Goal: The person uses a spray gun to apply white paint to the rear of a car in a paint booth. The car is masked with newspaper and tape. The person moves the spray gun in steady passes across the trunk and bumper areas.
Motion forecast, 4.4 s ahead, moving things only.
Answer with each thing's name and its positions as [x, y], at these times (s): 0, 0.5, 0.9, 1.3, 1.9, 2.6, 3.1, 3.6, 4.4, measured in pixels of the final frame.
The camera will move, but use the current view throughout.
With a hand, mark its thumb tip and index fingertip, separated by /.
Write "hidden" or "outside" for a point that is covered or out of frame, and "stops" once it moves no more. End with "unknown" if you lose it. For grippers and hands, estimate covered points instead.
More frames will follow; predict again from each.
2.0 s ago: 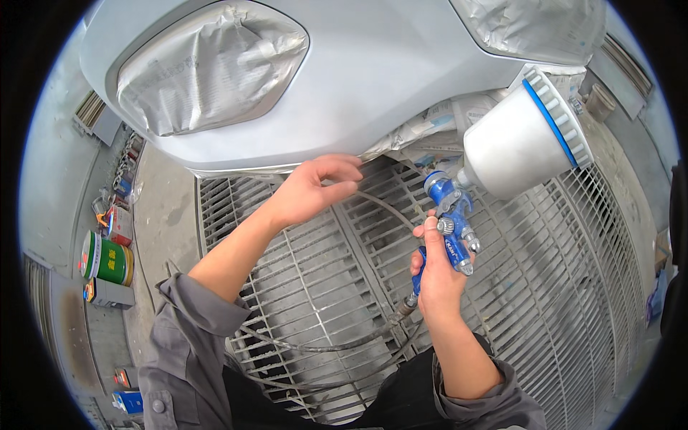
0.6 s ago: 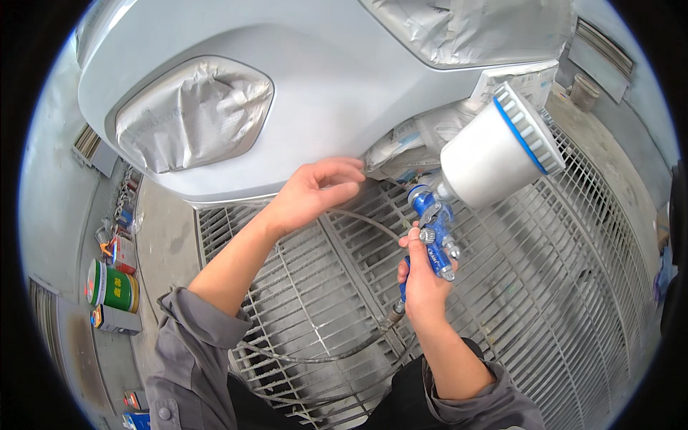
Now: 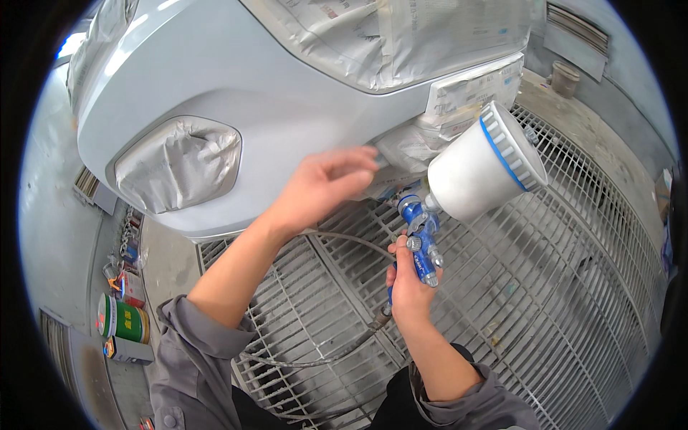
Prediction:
blue spray gun with white paint cup: [430, 204] [426, 205] [424, 205] [426, 206] [426, 200] [432, 200] [414, 210] [247, 253] [103, 246]
paint-speckled air hose: [328, 361] [328, 361] [328, 361] [328, 361] [328, 361] [328, 361] [312, 362] [185, 376] [124, 312]
left hand: [369, 177]/[375, 172] [378, 153]/[384, 146] [371, 157]/[374, 153] [340, 216]/[341, 214] [327, 262]/[331, 248] [377, 184]/[376, 177] [297, 372]/[299, 363] [265, 427]/[272, 417] [195, 388]/[199, 388]
right hand: [397, 238]/[396, 240] [398, 241]/[398, 239] [396, 240]/[395, 239] [398, 238]/[395, 236] [396, 230]/[395, 226] [403, 232]/[399, 236] [380, 246]/[383, 239] [238, 292]/[248, 282] [125, 272]/[137, 263]

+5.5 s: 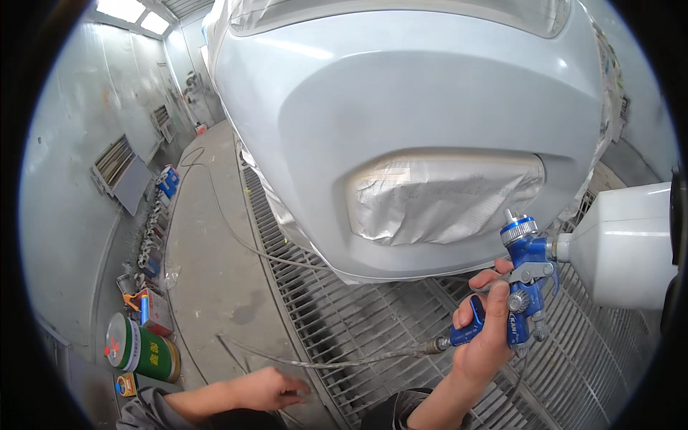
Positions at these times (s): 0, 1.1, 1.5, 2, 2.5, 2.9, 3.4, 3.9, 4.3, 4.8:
blue spray gun with white paint cup: [554, 250] [537, 241] [535, 241] [533, 241] [539, 243] [561, 254] [569, 254] [562, 252] [553, 249] [552, 248]
left hand: [302, 400]/[310, 392] [341, 225]/[383, 217] [347, 224]/[382, 212] [344, 222]/[375, 210] [336, 325]/[354, 318] [296, 362]/[308, 354] [343, 235]/[374, 222] [339, 228]/[365, 208] [335, 231]/[361, 211] [310, 366]/[314, 352]
right hand: [500, 281]/[500, 260] [487, 280]/[488, 263] [485, 280]/[486, 262] [486, 282]/[485, 263] [490, 282]/[491, 264] [513, 285]/[513, 270] [525, 286]/[522, 270] [518, 284]/[515, 268] [506, 283]/[505, 267] [502, 284]/[500, 269]

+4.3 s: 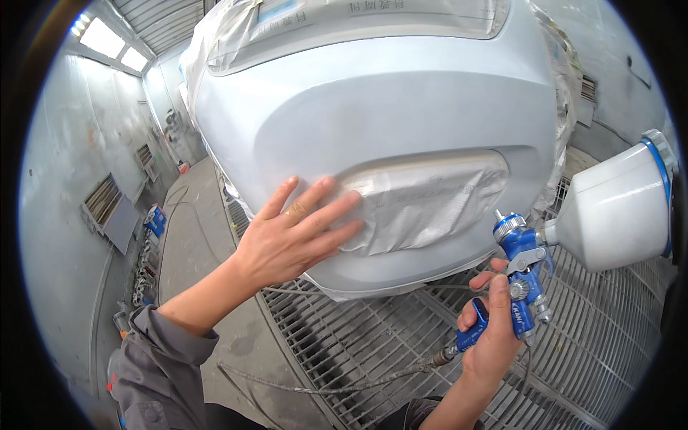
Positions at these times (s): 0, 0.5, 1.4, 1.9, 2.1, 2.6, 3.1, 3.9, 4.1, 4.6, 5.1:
blue spray gun with white paint cup: [543, 234] [542, 233] [586, 261] [569, 257] [498, 258] [253, 291] [197, 289] [287, 335] [295, 327] [304, 363] [295, 330]
paint-speckled air hose: [349, 388] [361, 387] [340, 380] [337, 375] [327, 370] [281, 356] [220, 337] [234, 336] [243, 335] [285, 366] [230, 319]
left hand: [327, 252]/[350, 229] [318, 390]/[321, 376] [267, 386]/[277, 377] [266, 374]/[274, 368] [254, 363]/[265, 359] [240, 319]/[251, 319] [196, 294]/[202, 298] [213, 296]/[222, 296] [226, 310]/[238, 313] [265, 361]/[273, 362] [237, 353]/[238, 347]
right hand: [502, 275]/[499, 261] [499, 277]/[494, 263] [550, 284]/[543, 274] [511, 297]/[508, 276] [423, 306]/[439, 280] [234, 303]/[254, 294] [183, 298]/[196, 293] [258, 335]/[271, 329] [266, 326]/[282, 321] [279, 359]/[289, 358] [274, 334]/[280, 335]

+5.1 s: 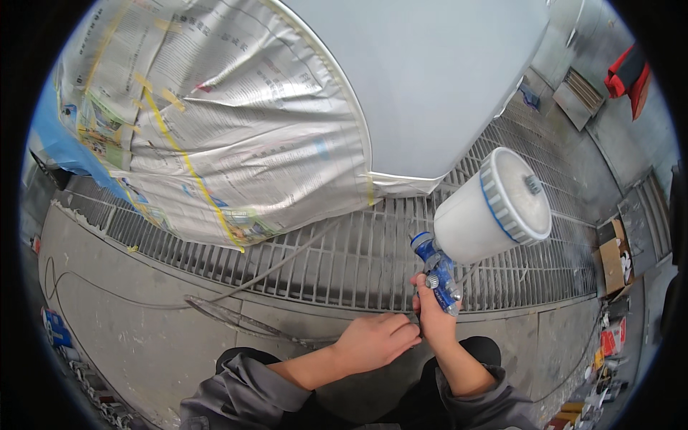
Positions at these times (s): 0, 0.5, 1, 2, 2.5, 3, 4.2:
blue spray gun with white paint cup: [441, 247] [436, 241] [447, 226] hidden hidden hidden hidden
paint-speckled air hose: [323, 341] [234, 324] [380, 374] [361, 353] [389, 413] [385, 421] [310, 421]
left hand: [418, 340]/[411, 334] [445, 316]/[448, 312] [466, 306]/[466, 301] [244, 334]/[252, 319] [242, 369]/[259, 356] [234, 388]/[252, 373] [203, 391]/[217, 379]

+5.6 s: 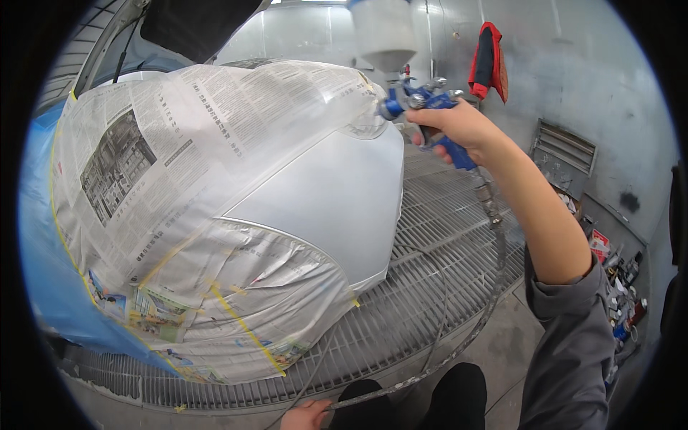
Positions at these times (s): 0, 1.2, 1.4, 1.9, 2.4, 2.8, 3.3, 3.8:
blue spray gun with white paint cup: [393, 84] [400, 119] [331, 147] [275, 208] [438, 144] [460, 163] [342, 238] [385, 230]
paint-speckled air hose: [409, 382] [426, 370] [403, 385] [384, 401] [424, 381] [417, 379] [386, 397] [395, 396]
left hand: [326, 415]/[333, 405] [362, 393]/[358, 384] [342, 406]/[338, 398] [329, 418]/[325, 411] [362, 401]/[356, 394] [358, 396]/[353, 389] [332, 417]/[326, 412] [341, 416]/[335, 411]
right hand: [408, 114]/[412, 120] [415, 157]/[425, 168] [353, 194]/[362, 199] [299, 256]/[314, 264] [443, 182]/[444, 188] [460, 195]/[463, 207] [353, 279]/[355, 263] [390, 270]/[393, 274]

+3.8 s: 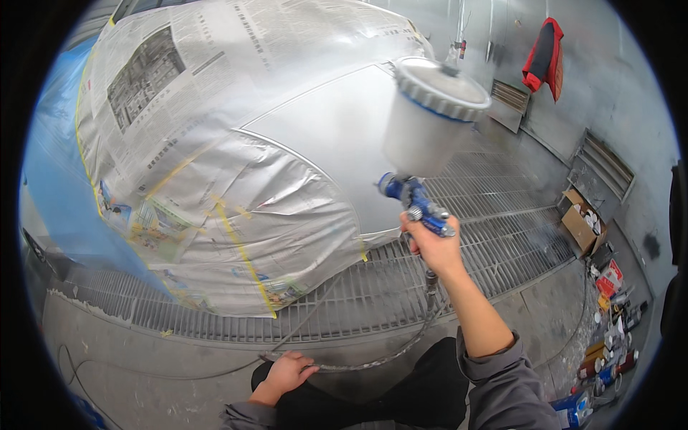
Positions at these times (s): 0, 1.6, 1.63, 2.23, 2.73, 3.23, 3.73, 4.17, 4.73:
blue spray gun with white paint cup: [405, 174] [432, 217] [439, 216] [456, 230] [395, 257] [466, 236] [403, 271] [436, 255] [388, 276]
paint-speckled air hose: [376, 363] [378, 360] [380, 359] [385, 353] [367, 362] [385, 351] [365, 355] [371, 353] [363, 358]
left hand: [317, 370]/[312, 364] [320, 370]/[315, 364] [322, 369]/[317, 364] [328, 364]/[322, 358] [314, 373]/[309, 367] [334, 365]/[328, 359] [324, 368]/[320, 362] stops
right hand: [402, 217]/[405, 224] [422, 249]/[422, 252] [429, 247]/[429, 250] [447, 254]/[447, 260] [393, 285]/[397, 283] [453, 260]/[452, 263] [397, 295]/[400, 290] [423, 277]/[424, 281] [383, 298]/[386, 294]

